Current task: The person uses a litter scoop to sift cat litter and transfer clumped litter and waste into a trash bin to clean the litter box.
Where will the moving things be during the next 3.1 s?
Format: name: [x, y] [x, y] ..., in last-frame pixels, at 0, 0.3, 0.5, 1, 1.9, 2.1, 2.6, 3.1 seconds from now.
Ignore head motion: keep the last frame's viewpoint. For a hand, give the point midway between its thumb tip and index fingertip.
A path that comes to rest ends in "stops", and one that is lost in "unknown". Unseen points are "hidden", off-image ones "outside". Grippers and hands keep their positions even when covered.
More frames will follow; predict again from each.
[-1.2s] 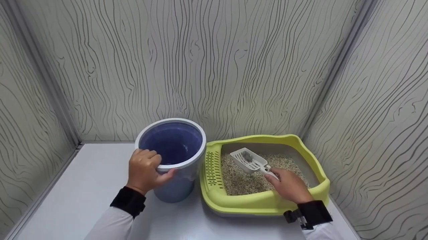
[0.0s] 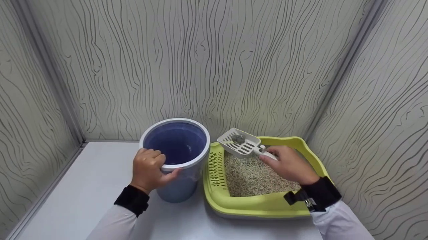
white slotted litter scoop: [244, 145] [221, 130] [205, 131] [188, 133] [190, 126] [206, 121] [244, 135] [251, 162]
gray litter clump: [237, 139] [215, 125] [201, 127] [185, 141] hidden hidden hidden hidden
right hand: [265, 166] [243, 150] [229, 149] [211, 146] [214, 140] [230, 138] [267, 153] [273, 171]

